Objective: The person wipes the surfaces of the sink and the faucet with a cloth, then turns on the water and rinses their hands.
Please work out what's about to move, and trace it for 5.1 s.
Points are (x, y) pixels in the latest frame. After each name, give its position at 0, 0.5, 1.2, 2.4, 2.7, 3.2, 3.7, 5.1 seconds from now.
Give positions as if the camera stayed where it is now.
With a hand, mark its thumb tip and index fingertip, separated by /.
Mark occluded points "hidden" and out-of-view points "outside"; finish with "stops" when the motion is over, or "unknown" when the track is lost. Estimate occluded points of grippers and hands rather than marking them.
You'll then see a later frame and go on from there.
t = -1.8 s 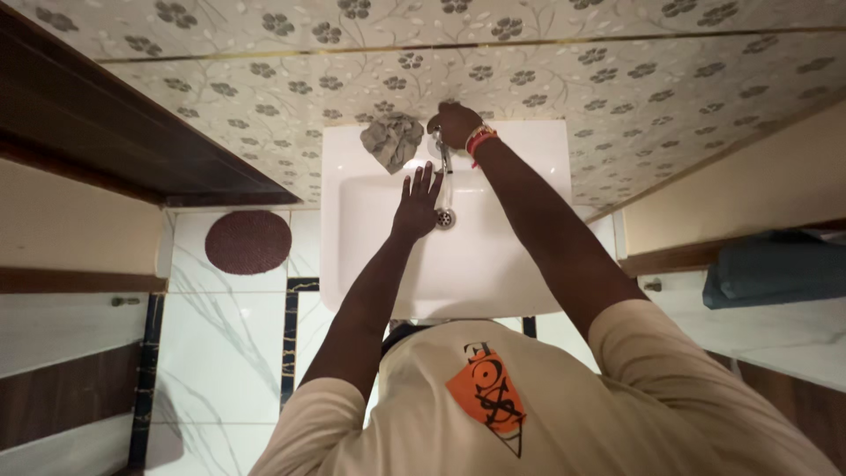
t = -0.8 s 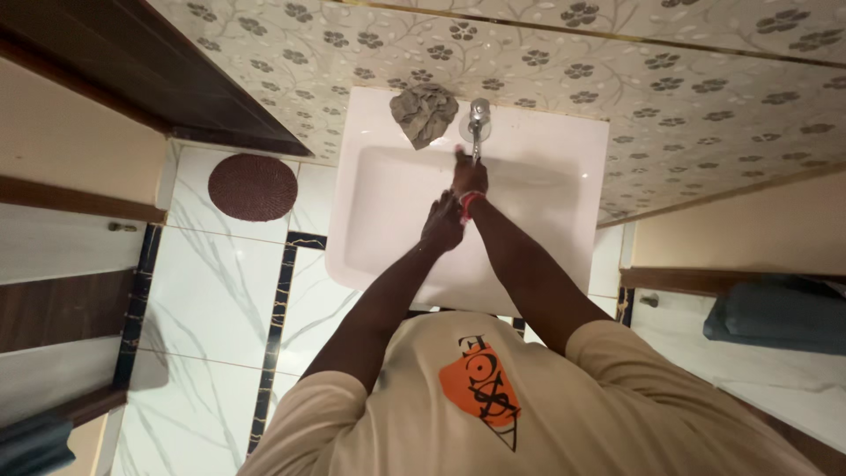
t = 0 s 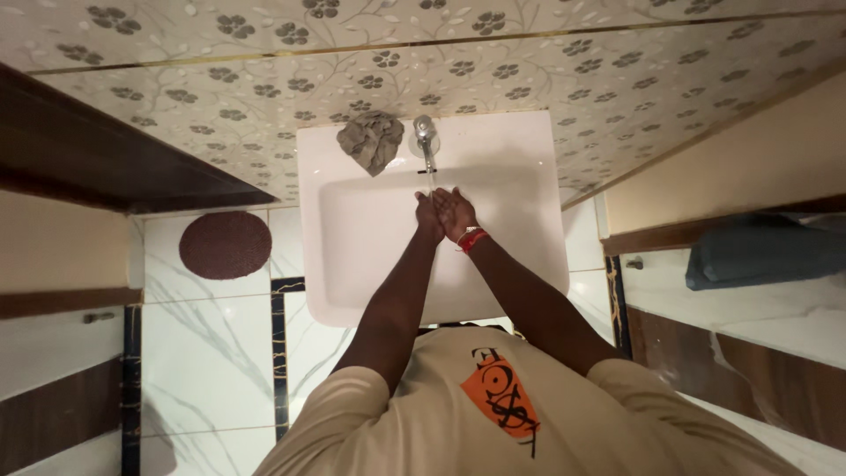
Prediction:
left hand: (417, 190)/(440, 189) (396, 198)/(423, 199) (391, 201)/(414, 213) (387, 202)/(417, 206) (387, 206)/(416, 206) (383, 211)/(411, 212) (355, 219)/(381, 221) (365, 200)/(366, 210)
right hand: (453, 183)/(433, 184) (441, 187)/(425, 186) (436, 191)/(431, 191) (442, 182)/(438, 182) (469, 137)/(461, 137) (434, 196)/(431, 196) (387, 194)/(386, 196) (429, 193)/(425, 195)

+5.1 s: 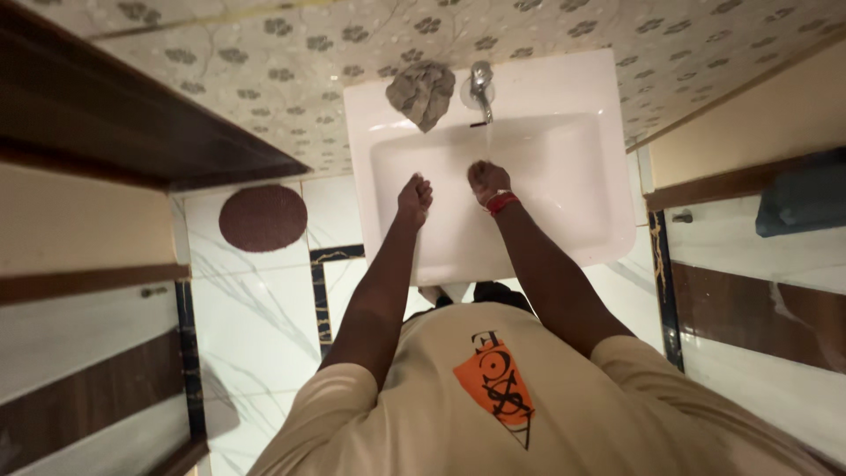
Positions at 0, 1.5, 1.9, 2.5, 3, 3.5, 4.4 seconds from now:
left hand: (419, 166)/(421, 176) (429, 170)/(440, 170) (421, 172)/(429, 173) (403, 171)/(412, 170) (442, 178)/(448, 183) (497, 165)/(502, 164) (469, 177)/(481, 169)
right hand: (484, 155)/(481, 156) (487, 155)/(480, 156) (525, 173)/(521, 179) (423, 196)/(420, 197) (506, 174)/(502, 175) (505, 197)/(501, 203) (481, 163)/(473, 160)

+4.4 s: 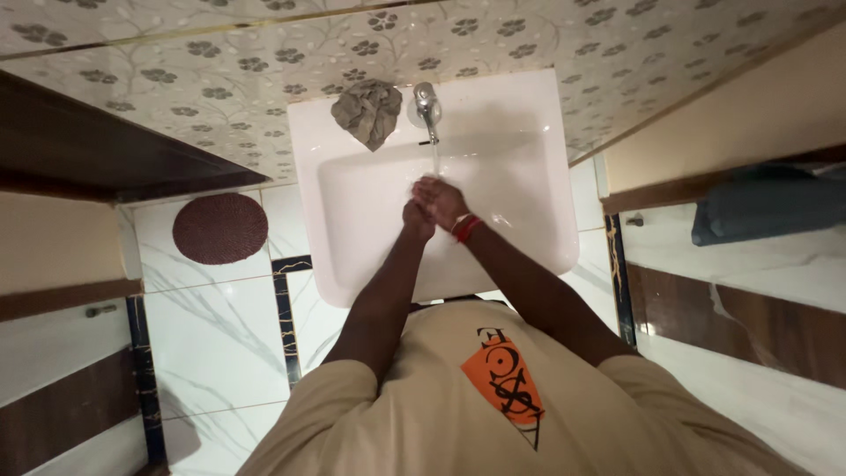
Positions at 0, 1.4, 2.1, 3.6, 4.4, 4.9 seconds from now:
grey cleaning cloth: (368, 112) (368, 112) (376, 104) (395, 189) (454, 198) (381, 258)
left hand: (419, 193)/(430, 185) (410, 164)/(390, 124) (396, 137)/(396, 110) (415, 194)/(412, 192) (397, 214)/(379, 178) (394, 211)/(373, 178)
right hand: (428, 180)/(421, 176) (420, 102)/(429, 83) (467, 195)/(468, 175) (417, 180)/(401, 178) (450, 194)/(450, 186) (372, 277)/(359, 264)

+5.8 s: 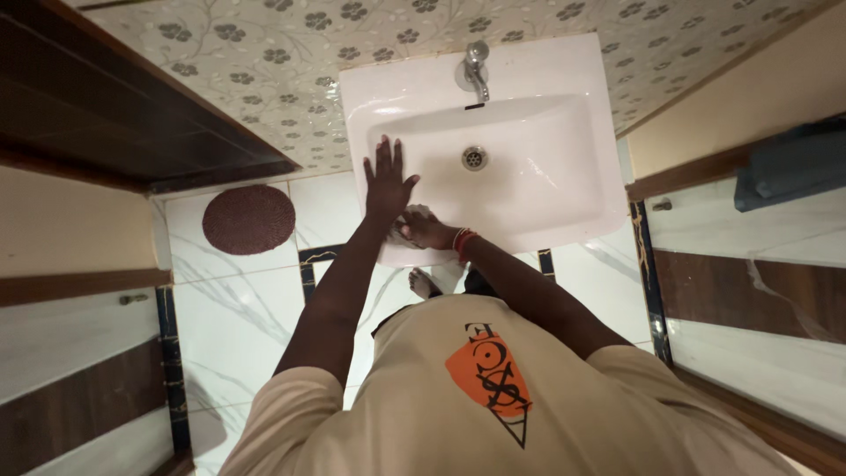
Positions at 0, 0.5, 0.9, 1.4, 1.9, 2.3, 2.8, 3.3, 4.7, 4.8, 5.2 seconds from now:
grey cleaning cloth: (412, 222) (555, 166) (500, 141) (417, 167) (531, 69) (557, 65) (531, 49) (500, 62) (427, 80) (430, 71) (380, 86)
left hand: (419, 179)/(396, 144) (444, 183)/(426, 146) (443, 179)/(420, 145) (411, 172)/(380, 143) (452, 149)/(433, 108) (472, 126)/(451, 83) (449, 120)/(423, 85) (456, 134)/(431, 99) (378, 142)/(343, 112) (374, 145)/(342, 115) (384, 151)/(362, 117)
right hand: (401, 235)/(391, 221) (539, 180)/(546, 153) (487, 163)/(488, 131) (430, 175)/(405, 169) (524, 88)/(523, 70) (530, 87)/(546, 53) (515, 72)/(519, 41) (490, 76)/(486, 54) (396, 98)/(430, 65) (395, 80)/(431, 51) (368, 113)/(368, 83)

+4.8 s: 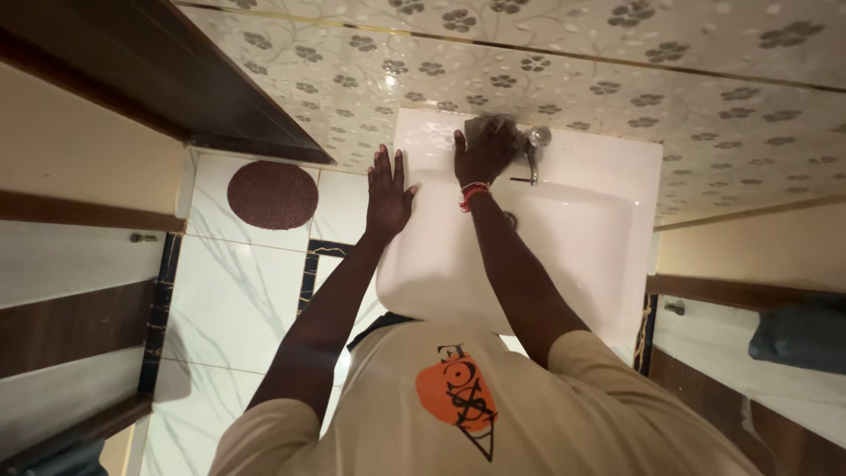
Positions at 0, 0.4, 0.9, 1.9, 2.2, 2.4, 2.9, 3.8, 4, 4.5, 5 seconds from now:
grey cleaning cloth: (492, 134) (440, 137) (487, 135) (422, 287) (503, 299) (583, 299) (467, 286) (533, 295) (582, 311) (525, 286) (490, 298)
left hand: (417, 188)/(396, 154) (424, 196)/(415, 160) (430, 210)/(421, 173) (449, 237)/(435, 197) (437, 242)/(421, 204) (430, 250)/(414, 212) (444, 283)/(426, 245) (478, 307)/(470, 277) (475, 306)/(469, 281) (471, 299)/(463, 272) (474, 295)/(473, 268)
right hand: (456, 131)/(498, 116) (421, 156)/(430, 131) (459, 143)/(484, 123) (407, 314)/(407, 278) (494, 297)/(499, 294) (559, 296)/(580, 281) (458, 299)/(463, 292) (521, 297)/(525, 290) (563, 304)/(573, 299) (524, 293)/(515, 282) (482, 298)/(487, 299)

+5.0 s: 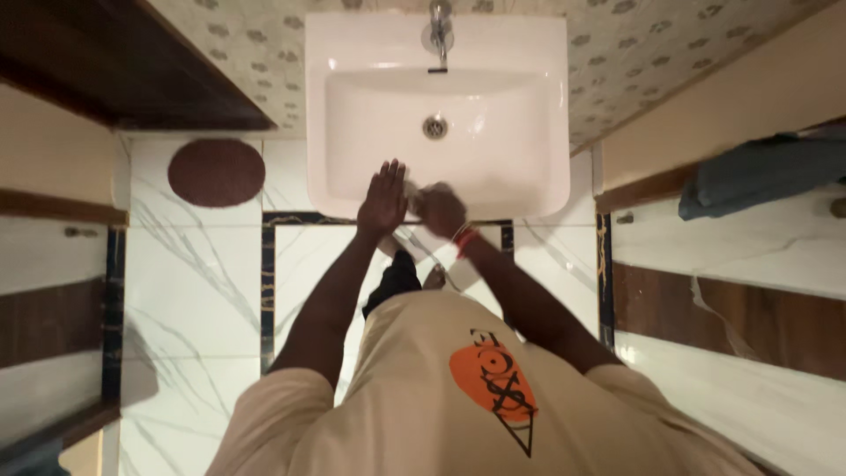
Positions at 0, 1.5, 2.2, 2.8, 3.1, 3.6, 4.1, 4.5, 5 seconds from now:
grey cleaning cloth: (426, 201) (378, 209) (325, 127) (495, 163) (428, 178) (453, 159) (370, 160) (418, 106) (440, 163)
left hand: (406, 197)/(400, 169) (340, 232)/(337, 201) (311, 186)/(294, 150) (340, 140)/(316, 103) (339, 133)/(314, 100) (346, 137)/(321, 101) (344, 136)/(321, 101) (345, 134)/(322, 100) (336, 131)/(312, 97)
right hand: (418, 202)/(423, 203) (379, 232)/(370, 209) (314, 154)/(310, 130) (469, 183)/(468, 169) (424, 193)/(423, 182) (433, 177)/(444, 162) (359, 188)/(355, 171) (391, 136)/(406, 96) (412, 193)/(431, 158)

